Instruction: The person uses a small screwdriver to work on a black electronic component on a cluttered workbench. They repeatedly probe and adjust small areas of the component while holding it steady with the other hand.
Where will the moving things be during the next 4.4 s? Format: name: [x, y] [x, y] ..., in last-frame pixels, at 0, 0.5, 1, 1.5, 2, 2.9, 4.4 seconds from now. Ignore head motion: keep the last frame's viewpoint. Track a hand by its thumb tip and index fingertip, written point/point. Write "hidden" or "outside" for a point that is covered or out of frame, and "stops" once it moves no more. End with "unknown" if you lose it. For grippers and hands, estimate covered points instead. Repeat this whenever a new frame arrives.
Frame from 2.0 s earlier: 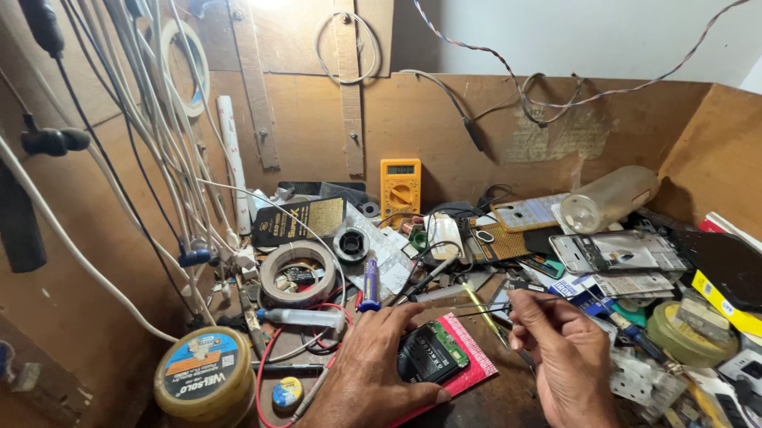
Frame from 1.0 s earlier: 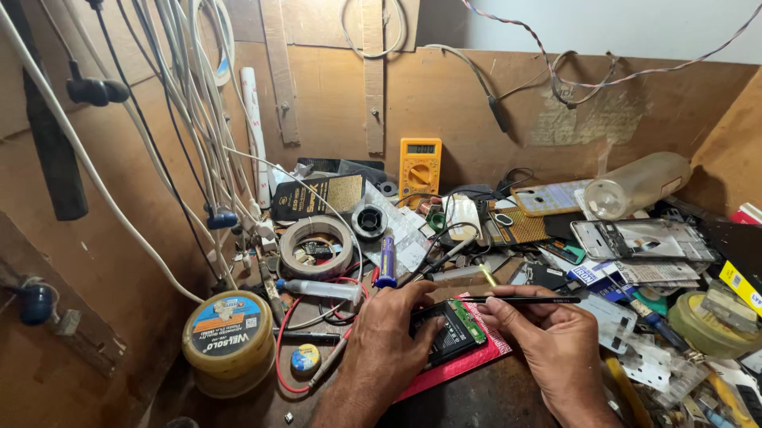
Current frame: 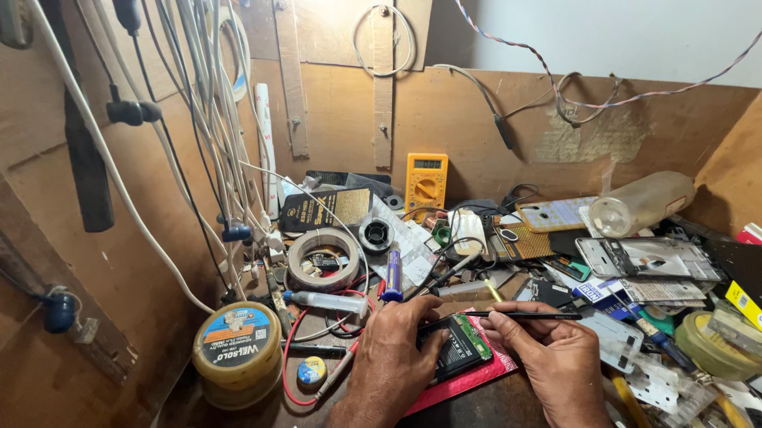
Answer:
black tweezers: [522, 315] [527, 315] [520, 317] [515, 317] [517, 314] [536, 304] [476, 293]
left hand: [444, 336]/[435, 307] [443, 316]/[439, 290] [443, 313]/[439, 288] [444, 312]/[439, 290] [444, 314]/[444, 289] [448, 313]/[441, 273] [448, 315]/[422, 270]
right hand: [500, 316]/[497, 307] [502, 318]/[498, 308] [495, 321]/[493, 310] [494, 320]/[490, 311] [497, 319]/[492, 308] [543, 295]/[520, 305] [461, 311]/[461, 320]

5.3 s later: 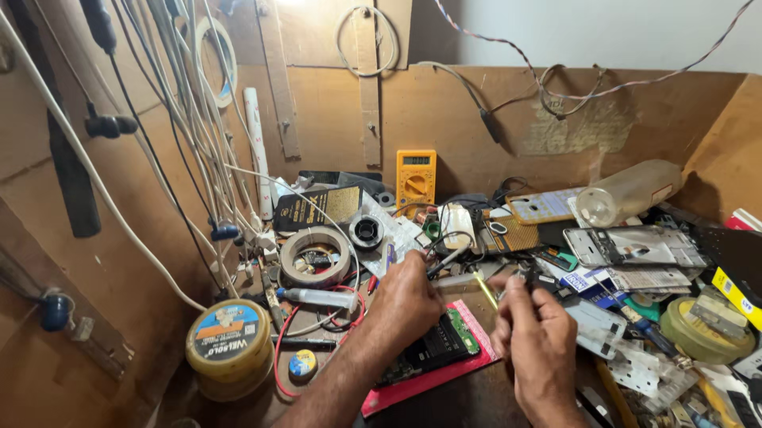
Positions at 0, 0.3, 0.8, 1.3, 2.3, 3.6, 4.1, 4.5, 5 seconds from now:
black tweezers: [519, 289] [525, 300] [517, 296] [528, 293] [518, 307] [512, 317] stops
opened black phone with green circuit board: [432, 347] [432, 347] [432, 347] [432, 347] [441, 341] [447, 339] stops
left hand: [432, 288]/[422, 267] [431, 291]/[419, 272] [430, 302]/[413, 279] [434, 303]/[417, 272] [456, 371]/[432, 319] [452, 365]/[437, 328] stops
right hand: [515, 284]/[493, 290] [530, 278]/[502, 277] [521, 282]/[496, 289] [502, 294]/[500, 291] [485, 305]/[485, 298] [478, 316]/[480, 314] stops

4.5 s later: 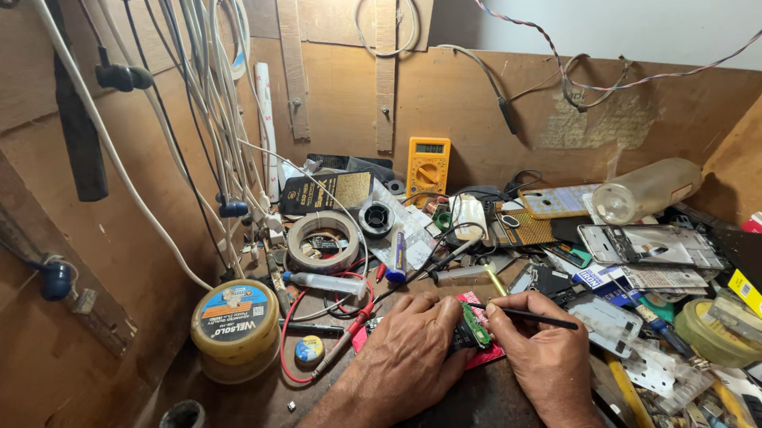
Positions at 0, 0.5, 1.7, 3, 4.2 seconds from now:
left hand: [464, 357]/[451, 320] [466, 355]/[455, 317] [467, 355]/[456, 314] [469, 355]/[461, 306] [468, 354]/[460, 307]

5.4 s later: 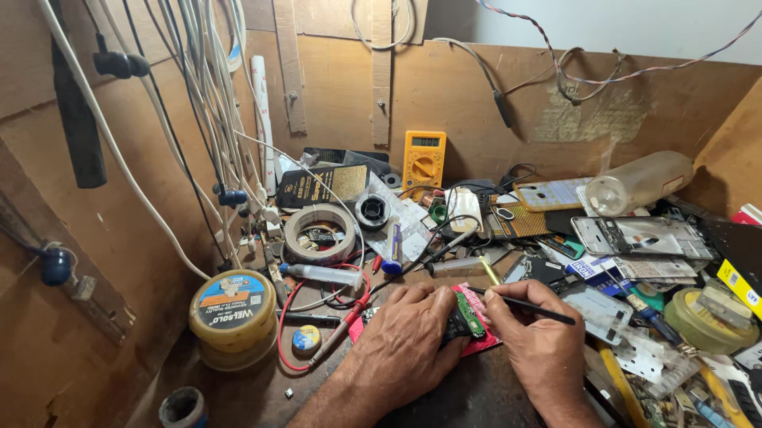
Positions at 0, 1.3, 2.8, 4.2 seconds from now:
black tweezers: [524, 306] [507, 305] [497, 274] [491, 269]
left hand: [464, 345]/[454, 301] [456, 352]/[433, 289] [459, 351]/[438, 285] [459, 348]/[440, 290]
right hand: [489, 298]/[490, 296] [479, 319]/[491, 322] [468, 293]/[474, 299] [461, 291]/[470, 296]

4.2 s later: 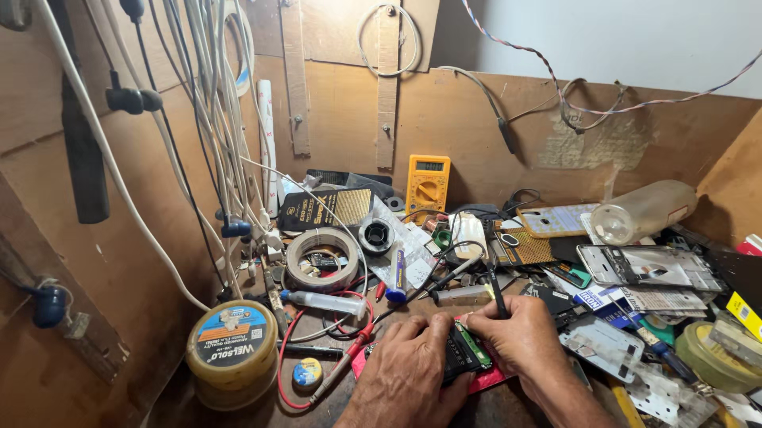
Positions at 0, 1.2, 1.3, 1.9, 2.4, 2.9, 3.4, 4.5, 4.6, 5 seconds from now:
black tweezers: [498, 296] [497, 296] [500, 295] [494, 295] [544, 308] [582, 349] [567, 353] [563, 388] [557, 386] [530, 376]
opened black phone with green circuit board: [460, 354] [458, 354] [461, 353] [457, 354] [457, 356] [457, 356] [467, 370] [455, 360] stops
left hand: [468, 384]/[448, 320] [467, 384]/[447, 322] [467, 385]/[443, 325] [468, 384]/[444, 323] [466, 385]/[443, 321] [469, 386]/[442, 318] [479, 333]/[475, 325] [463, 392]/[428, 321] [460, 391]/[426, 318] [440, 355]/[434, 324]
right hand: [468, 319]/[477, 324] [467, 315]/[474, 324] [472, 317]/[479, 326] [465, 318]/[475, 329] [510, 300]/[512, 309] [615, 313]/[567, 320] [577, 354]/[554, 346] [536, 374]/[545, 368] [529, 368]/[537, 369] [527, 376]/[531, 356]

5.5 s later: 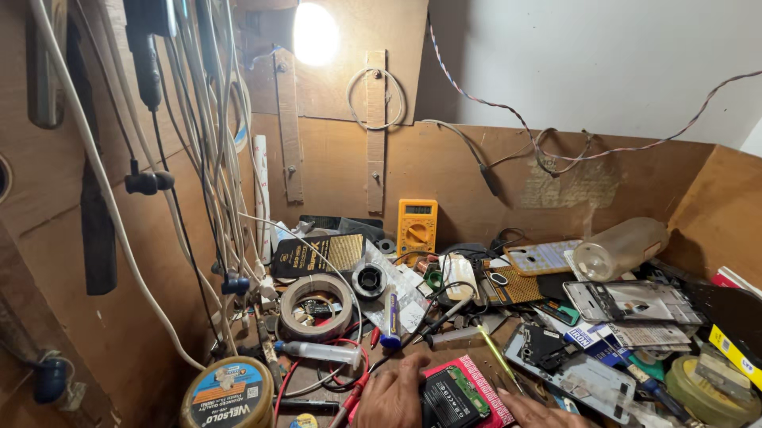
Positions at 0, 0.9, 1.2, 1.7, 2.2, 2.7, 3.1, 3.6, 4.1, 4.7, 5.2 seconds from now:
black tweezers: [524, 395] [497, 400] [497, 398] [501, 401] [523, 391] hidden hidden hidden hidden hidden hidden
left hand: [417, 381]/[421, 356] outside/[418, 355] outside/[421, 354] outside/[419, 354] outside/[416, 352] outside/[420, 355] outside/[420, 356] stops
right hand: [513, 422]/[505, 389] [506, 414]/[499, 390] [504, 410]/[497, 387] [504, 415]/[497, 389] [527, 393]/[535, 381] [457, 359]/[464, 368] stops

